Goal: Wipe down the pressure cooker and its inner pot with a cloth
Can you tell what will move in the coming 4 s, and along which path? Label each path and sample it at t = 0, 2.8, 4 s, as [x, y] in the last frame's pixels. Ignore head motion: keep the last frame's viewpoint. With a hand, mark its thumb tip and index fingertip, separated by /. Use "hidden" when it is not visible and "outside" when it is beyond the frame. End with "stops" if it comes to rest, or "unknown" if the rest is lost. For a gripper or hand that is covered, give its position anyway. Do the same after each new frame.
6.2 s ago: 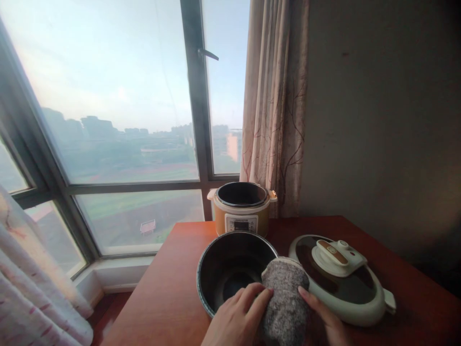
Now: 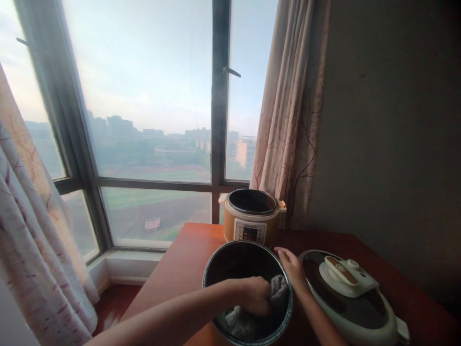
right hand: [278, 248]/[274, 250] [285, 265]/[282, 259] [290, 276]/[290, 264]

